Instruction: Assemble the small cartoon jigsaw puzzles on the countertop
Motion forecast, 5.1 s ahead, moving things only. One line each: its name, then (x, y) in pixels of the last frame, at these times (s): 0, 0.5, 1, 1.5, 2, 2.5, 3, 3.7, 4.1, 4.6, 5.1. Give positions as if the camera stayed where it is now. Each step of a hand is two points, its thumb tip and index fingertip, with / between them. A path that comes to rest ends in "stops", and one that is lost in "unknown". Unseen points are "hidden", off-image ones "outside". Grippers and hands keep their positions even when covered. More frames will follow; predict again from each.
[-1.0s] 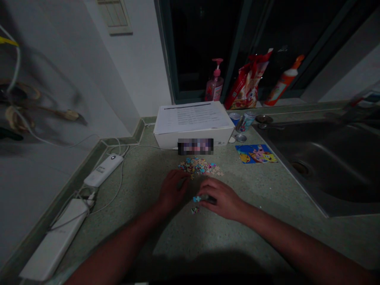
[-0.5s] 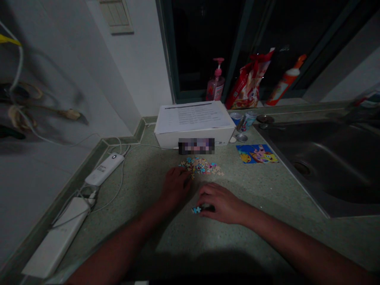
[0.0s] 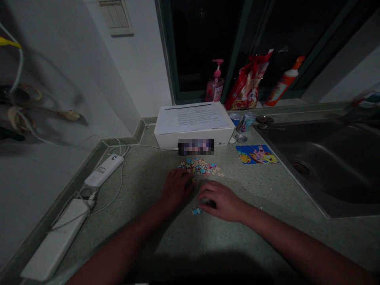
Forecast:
yellow puzzle piece: hidden hidden (197, 184) (196, 184) (199, 186) (200, 187) (206, 179) (228, 163) hidden hidden hidden
left hand: (192, 183)/(193, 178) (193, 185)/(196, 181) (193, 184)/(195, 183) (192, 185)/(193, 182) (194, 187)/(195, 186) (195, 186)/(195, 185) (192, 184)/(192, 181) stops
right hand: (200, 207)/(199, 203) (203, 193)/(201, 193) (203, 189)/(201, 190) (203, 189)/(201, 190) (202, 189)/(198, 184) (203, 189)/(199, 186) (210, 180)/(206, 176) (232, 164)/(229, 163) (227, 169)/(225, 168) (224, 175)/(222, 174) (223, 175)/(223, 175)

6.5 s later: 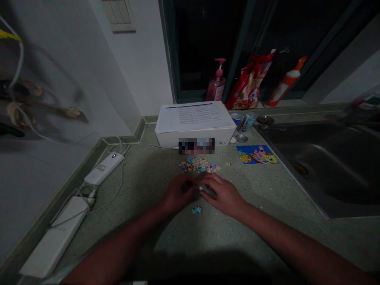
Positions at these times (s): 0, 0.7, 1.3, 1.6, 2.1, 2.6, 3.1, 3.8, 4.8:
whitish puzzle piece: (201, 188) (201, 187) (207, 176) (208, 176) (220, 164) (228, 163) hidden hidden (228, 164)
pale green puzzle piece: hidden hidden hidden hidden hidden (218, 168) (218, 168) (219, 168) (200, 186)
right hand: (202, 191)/(199, 186) (203, 189)/(200, 185) (212, 179)/(208, 173) (212, 178)/(208, 173) (222, 166)/(222, 163) (232, 164)/(229, 162) (220, 170)/(218, 167) (219, 169)/(218, 167) (204, 184)/(202, 184)

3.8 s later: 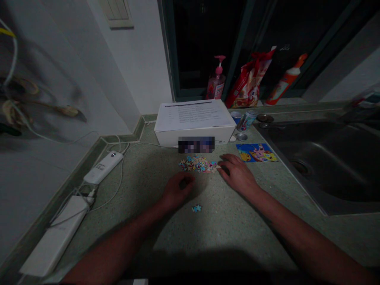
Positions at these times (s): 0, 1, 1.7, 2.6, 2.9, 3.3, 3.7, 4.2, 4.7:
pale green puzzle piece: (218, 167) (200, 184) (197, 185) (201, 179) (203, 175) (201, 183) (198, 191) (196, 208) (197, 208)
left hand: (192, 183)/(193, 181) (195, 186)/(194, 183) (194, 185)/(194, 185) (194, 181)/(193, 179) (191, 181)/(192, 177) (191, 180)/(192, 177) (187, 178)/(189, 175) stops
right hand: (219, 168)/(218, 166) (204, 182)/(202, 183) (202, 186)/(199, 185) (203, 182)/(201, 177) (206, 179)/(205, 173) unknown

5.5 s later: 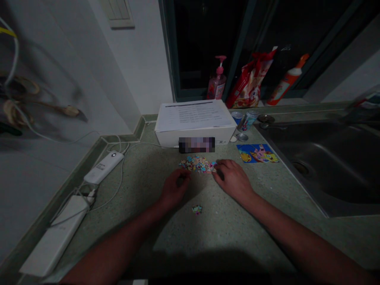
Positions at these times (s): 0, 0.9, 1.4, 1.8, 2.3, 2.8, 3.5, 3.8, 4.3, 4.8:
bright blue puzzle piece: (214, 170) (203, 187) (201, 187) (199, 184) (200, 185) (202, 183) (196, 199) (196, 200) (197, 205) (197, 205)
left hand: (187, 179)/(189, 176) (200, 193)/(201, 185) (199, 191)/(200, 186) (198, 188)/(197, 183) (198, 189)/(199, 184) (189, 178)/(190, 175) stops
right hand: (215, 172)/(214, 169) (204, 183)/(203, 188) (204, 184)/(201, 185) (204, 187)/(200, 179) (204, 188)/(200, 181) (206, 185)/(203, 179) (201, 201)/(196, 196) (203, 201)/(196, 197) (203, 204)/(196, 202) (212, 167)/(211, 164)

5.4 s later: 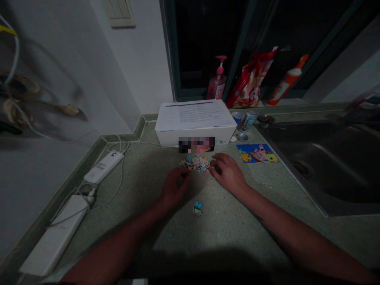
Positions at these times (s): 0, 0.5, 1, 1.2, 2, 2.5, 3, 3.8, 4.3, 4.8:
pink puzzle piece: (211, 165) (210, 165) (197, 187) (199, 185) (200, 186) (210, 172) (228, 162) hidden hidden hidden
left hand: (187, 177)/(190, 174) (189, 178)/(191, 175) (197, 186)/(198, 187) (197, 185)/(197, 186) (197, 187)/(199, 187) (194, 183)/(196, 182) stops
right hand: (211, 168)/(211, 166) (213, 167)/(210, 166) (202, 189)/(198, 187) (203, 186)/(200, 185) (201, 188)/(199, 186) (212, 174)/(211, 171) (229, 163)/(229, 160) (215, 164)/(214, 163) (217, 164)/(216, 163) (217, 165)/(217, 164)

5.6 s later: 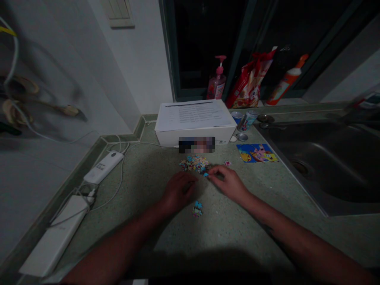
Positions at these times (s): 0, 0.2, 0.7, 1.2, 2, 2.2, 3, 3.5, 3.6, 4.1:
blue and purple puzzle piece: (206, 175) (201, 181) (200, 187) (199, 185) (200, 203) stops
left hand: (194, 184)/(196, 183) (196, 186)/(199, 180) (199, 188)/(200, 185) (198, 189)/(198, 185) (189, 177)/(191, 176) stops
right hand: (210, 174)/(209, 175) (203, 182)/(204, 181) (201, 186)/(203, 184) (202, 187)/(200, 183) (202, 205)/(197, 202) (202, 203)/(198, 200) (210, 170)/(209, 168) (210, 170)/(208, 167) (210, 170)/(209, 168) (212, 166)/(211, 165)

